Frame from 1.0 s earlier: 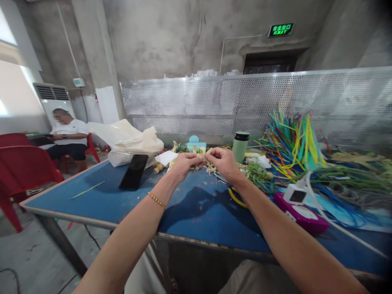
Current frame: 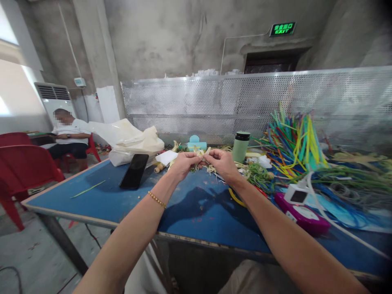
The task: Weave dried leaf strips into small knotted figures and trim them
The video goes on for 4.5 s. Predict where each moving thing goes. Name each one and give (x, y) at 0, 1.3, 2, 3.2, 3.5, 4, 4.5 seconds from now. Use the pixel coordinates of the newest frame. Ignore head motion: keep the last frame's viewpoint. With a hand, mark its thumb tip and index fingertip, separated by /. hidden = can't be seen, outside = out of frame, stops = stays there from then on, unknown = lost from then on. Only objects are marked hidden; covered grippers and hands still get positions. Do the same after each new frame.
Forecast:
right hand: (202, 156)/(206, 160) (203, 154)/(207, 159) (207, 157)/(204, 157) (203, 160)/(203, 161) (205, 159)/(200, 161) (204, 156)/(199, 158) (203, 155)/(205, 157)

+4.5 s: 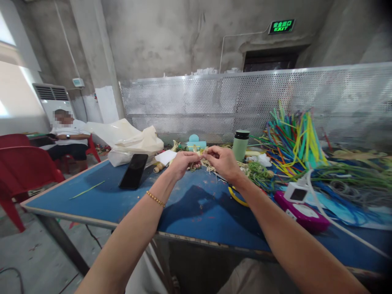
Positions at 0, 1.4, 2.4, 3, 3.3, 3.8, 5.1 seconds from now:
right hand: (202, 154)/(204, 157) (203, 156)/(205, 160) (206, 157)/(209, 165) (205, 156)/(207, 161) (205, 160)/(207, 164) (207, 158)/(208, 155) (206, 158)/(206, 160)

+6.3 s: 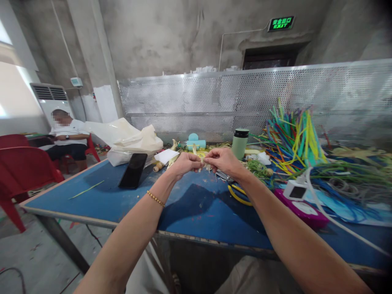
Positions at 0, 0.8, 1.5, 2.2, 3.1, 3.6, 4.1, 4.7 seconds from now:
pale dried leaf strip figure: (203, 162) (201, 163) (204, 160) (203, 158) (202, 158) (200, 155) (198, 153) (198, 152)
left hand: (206, 166)/(201, 169) (204, 170)/(202, 173) (206, 164)/(204, 166) (204, 155)/(200, 160) (202, 159)/(199, 160) (198, 155)/(195, 156) (196, 155)/(193, 155) (197, 154)/(192, 154)
right hand: (204, 160)/(206, 163) (203, 164)/(202, 166) (204, 155)/(208, 160) (204, 155)/(209, 161) (204, 153)/(209, 158) (207, 146)/(210, 155) (196, 157)/(203, 163) (199, 160)/(201, 159)

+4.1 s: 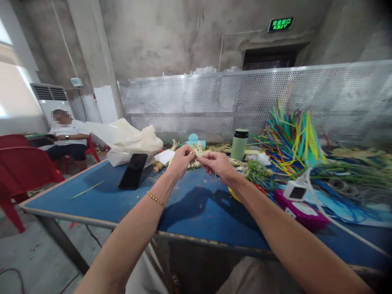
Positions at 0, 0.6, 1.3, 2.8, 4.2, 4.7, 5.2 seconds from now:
pale dried leaf strip figure: (198, 154) (197, 153) (198, 153) (202, 158) (202, 157) (205, 158) (205, 163)
left hand: (196, 155)/(193, 156) (197, 154)/(192, 154) (198, 155)/(193, 155) (203, 156)/(200, 161) (207, 163)/(204, 161) (206, 158)/(203, 160) (208, 165)/(204, 167)
right hand: (195, 158)/(203, 163) (199, 160)/(201, 160) (198, 156)/(201, 161) (203, 153)/(208, 159) (207, 153)/(211, 158) (206, 153)/(209, 157) (204, 155)/(207, 160)

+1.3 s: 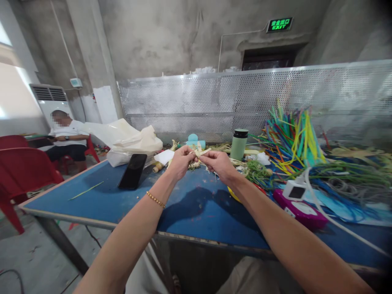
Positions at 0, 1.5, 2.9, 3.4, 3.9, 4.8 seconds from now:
pale dried leaf strip figure: (198, 153) (202, 158) (202, 157) (204, 158) (204, 163) (200, 158)
left hand: (198, 155)/(193, 155) (203, 156)/(200, 161) (207, 163)/(204, 161) (206, 158)/(203, 160) (207, 165)/(204, 167) (203, 157)/(201, 160)
right hand: (197, 156)/(201, 161) (203, 153)/(208, 159) (206, 153)/(210, 158) (205, 153)/(209, 157) (204, 155)/(207, 160) (206, 147)/(209, 156)

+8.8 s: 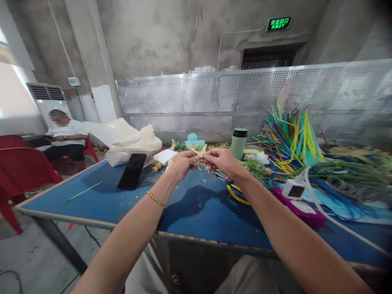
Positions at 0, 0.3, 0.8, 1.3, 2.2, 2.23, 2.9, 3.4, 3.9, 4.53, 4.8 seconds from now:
pale dried leaf strip figure: (202, 154) (201, 154) (201, 153) (204, 154) (204, 157) (204, 158) (206, 162) (208, 165) (207, 165) (196, 156) (196, 156)
left hand: (203, 158)/(200, 159) (204, 159)/(201, 159) (204, 160)/(201, 157) (203, 163)/(204, 159) (204, 165)/(203, 164) (204, 165)/(204, 164) (210, 164)/(208, 167) (212, 167)/(205, 172) (212, 167)/(206, 171) (201, 159)/(196, 157) (203, 155)/(196, 155)
right hand: (201, 156)/(204, 161) (203, 157)/(206, 160) (204, 156)/(205, 159) (205, 152)/(208, 156) (211, 150)/(212, 153) (211, 149)/(211, 152) (204, 156)/(206, 159) (204, 156)/(207, 159) (204, 154)/(206, 159) (201, 160)/(205, 168) (199, 165)/(203, 174)

